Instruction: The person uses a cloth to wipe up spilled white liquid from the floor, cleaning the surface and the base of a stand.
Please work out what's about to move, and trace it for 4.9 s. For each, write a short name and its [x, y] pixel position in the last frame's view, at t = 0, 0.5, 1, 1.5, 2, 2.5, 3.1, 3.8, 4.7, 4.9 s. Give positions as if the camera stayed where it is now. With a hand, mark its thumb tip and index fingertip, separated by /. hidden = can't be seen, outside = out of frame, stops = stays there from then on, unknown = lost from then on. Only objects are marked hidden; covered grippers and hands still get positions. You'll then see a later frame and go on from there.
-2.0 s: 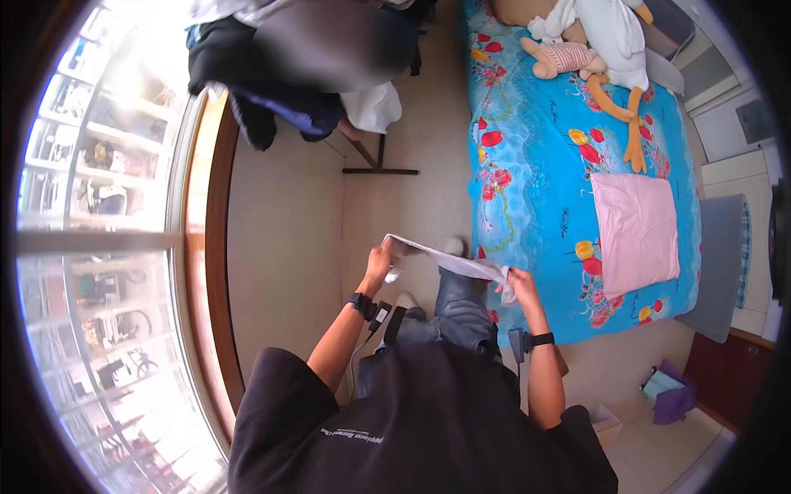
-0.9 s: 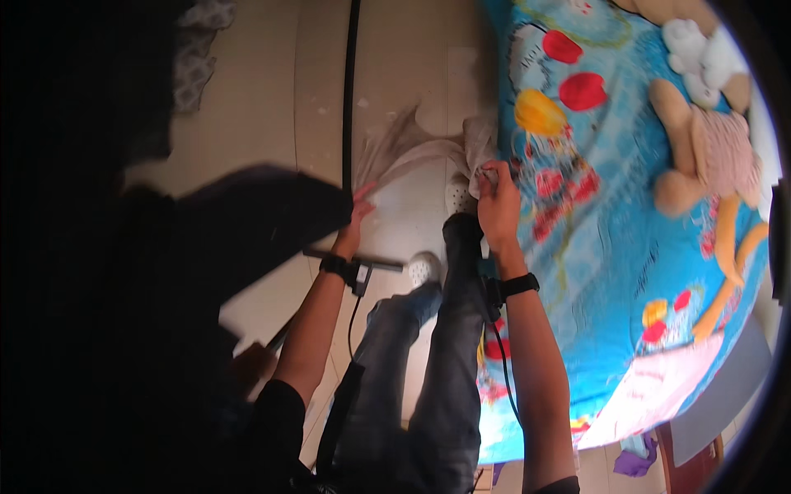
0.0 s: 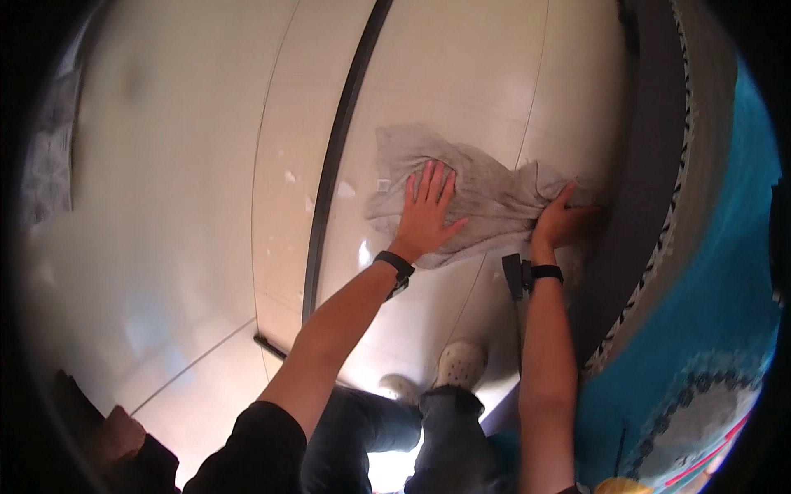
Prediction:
gray cloth: [476, 204] [489, 152] [493, 113] [470, 125] [460, 163] [434, 232] [480, 108] [470, 111] [416, 48] [403, 32]
left hand: [465, 222]/[452, 175] [467, 156]/[452, 116] [474, 138]/[461, 98] [465, 140]/[461, 101] [451, 175]/[451, 135] [420, 249]/[413, 208] [446, 67]/[403, 50] [415, 100]/[426, 78] [374, 29]/[374, 11] [330, 55]/[319, 42]
right hand: [570, 184]/[603, 204] [560, 108]/[599, 114] [550, 70]/[564, 44] [484, 106]/[500, 81] [473, 180]/[483, 156] [483, 272]/[515, 243] [506, 136]/[552, 133] [509, 142]/[539, 118] [450, 94]/[458, 78] [449, 92]/[460, 75]

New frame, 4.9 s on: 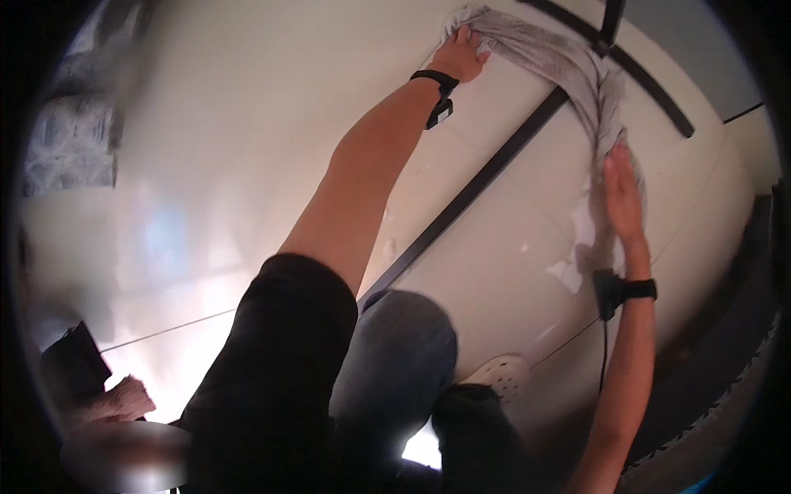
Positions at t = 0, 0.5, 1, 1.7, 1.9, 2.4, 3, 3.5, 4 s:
gray cloth: [572, 72] [460, 182] [469, 192] [509, 185] [447, 251] [496, 220] [521, 189] [606, 275] [597, 216]
left hand: [483, 57]/[473, 37] [353, 218]/[353, 200] [456, 113]/[445, 87] [448, 175]/[468, 163] [391, 244]/[407, 227] [452, 186]/[452, 154] [466, 115]/[463, 94] [549, 301]/[577, 280] [561, 289]/[586, 270]
right hand: [602, 163]/[613, 146] [509, 261]/[515, 236] [504, 269]/[510, 242] [548, 237]/[559, 213] [486, 295]/[492, 284] [571, 228]/[602, 221] [578, 247]/[587, 241] [667, 272]/[679, 291] [613, 139]/[610, 111]

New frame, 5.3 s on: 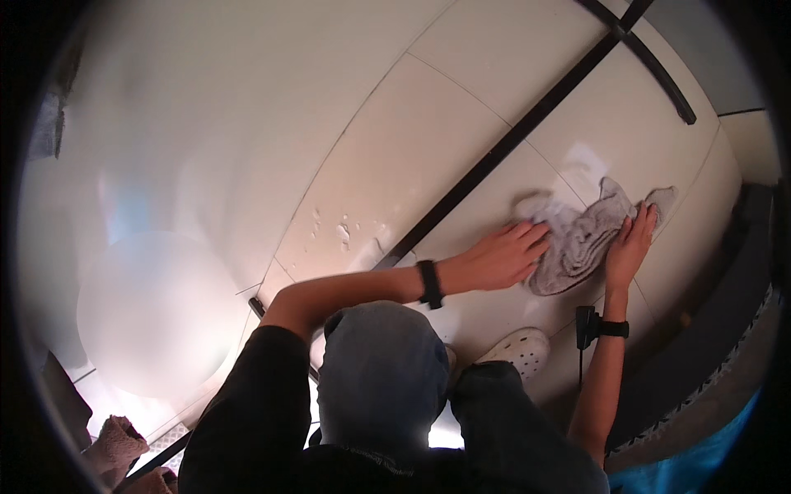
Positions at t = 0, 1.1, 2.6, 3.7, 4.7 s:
gray cloth: [585, 238] [561, 77] [540, 155] [427, 210] [685, 201]
left hand: [534, 269]/[547, 243] [510, 40]/[525, 26] [514, 84]/[506, 44] [356, 152]/[347, 141] [703, 165]/[703, 172]
right hand: [630, 218]/[644, 202] [602, 138]/[614, 132] [582, 183]/[595, 156] [514, 246]/[504, 236] [614, 201]/[639, 188]

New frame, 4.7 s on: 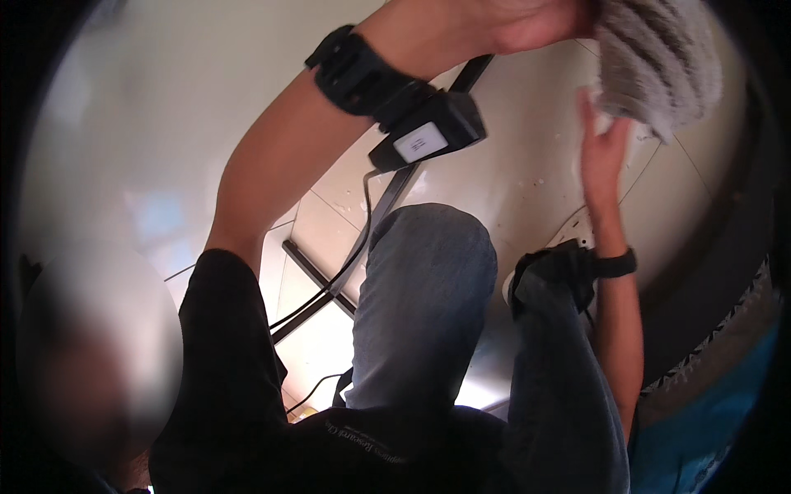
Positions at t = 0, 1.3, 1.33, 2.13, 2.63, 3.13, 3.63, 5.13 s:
gray cloth: [655, 62] [456, 165] [458, 169] [536, 55] [378, 170] [494, 53] [435, 156] [370, 146]
left hand: outside [389, 289]/[395, 270] [389, 287]/[395, 268] [454, 47]/[466, 35] [318, 139]/[323, 134] [426, 85]/[438, 67] [355, 213]/[362, 204] [302, 188]/[303, 165]
right hand: [582, 98]/[610, 80] [447, 207]/[432, 189] [449, 211]/[433, 195] [585, 123]/[572, 100] [484, 176]/[452, 170] [584, 101]/[566, 81] [496, 195]/[476, 186] [431, 134]/[410, 130]

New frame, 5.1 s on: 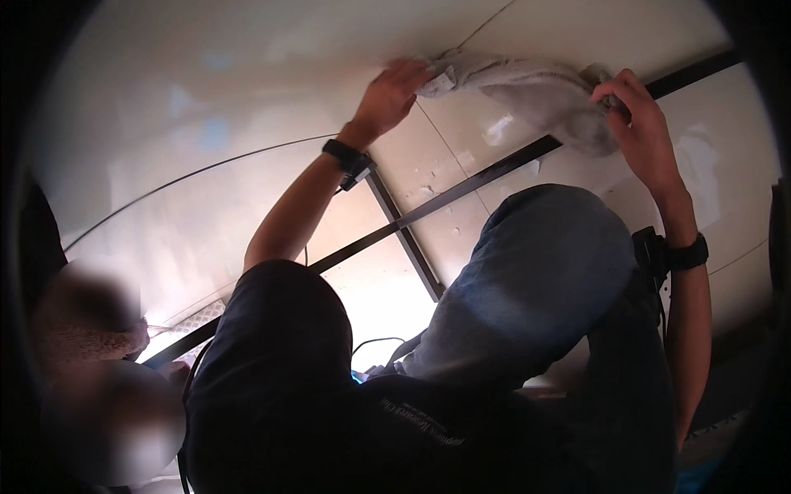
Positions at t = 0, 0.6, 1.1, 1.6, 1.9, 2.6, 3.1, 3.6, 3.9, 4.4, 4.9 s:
gray cloth: [531, 91] [478, 145] [579, 87] [521, 142] [720, 53] [713, 201] [735, 190] [712, 182] [708, 208] [717, 156] [658, 160]
left hand: [413, 97]/[427, 72] [403, 150]/[411, 142] [487, 130]/[501, 102] [423, 129]/[433, 121] outside [665, 195]/[698, 182] [695, 185]/[725, 179] [656, 208]/[686, 202] [653, 212]/[684, 214] [679, 194]/[705, 180] [642, 233]/[668, 224]
right hand: [612, 123]/[597, 106] [562, 168]/[552, 161] [650, 142]/[646, 132] [627, 154]/[622, 150] unknown

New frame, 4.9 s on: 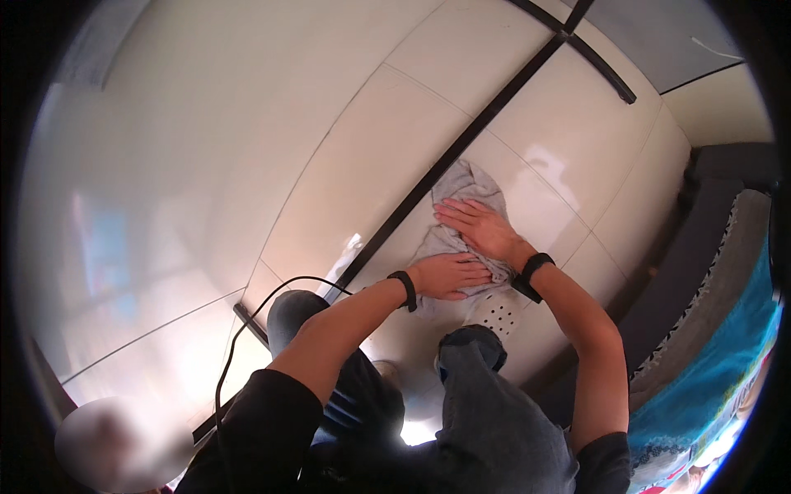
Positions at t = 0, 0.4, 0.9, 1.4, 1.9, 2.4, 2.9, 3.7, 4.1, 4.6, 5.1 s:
gray cloth: [455, 237] [484, 251] [491, 237] [482, 145] [523, 110] [516, 73] [408, 199] [428, 155] [383, 196] [384, 203] [385, 194]
left hand: [468, 296]/[489, 276] [448, 282]/[471, 261] [467, 228]/[482, 222] [441, 122]/[437, 100] [520, 72]/[532, 58] [461, 54]/[454, 36] [354, 227]/[346, 201] [384, 134]/[385, 115] [342, 217]/[328, 184] [346, 203]/[335, 171] [344, 190]/[336, 161]
right hand: [465, 231]/[443, 210] [498, 218]/[513, 186] [502, 237]/[505, 204] [519, 150]/[539, 133] [536, 113]/[554, 96] [546, 95]/[558, 90] unknown

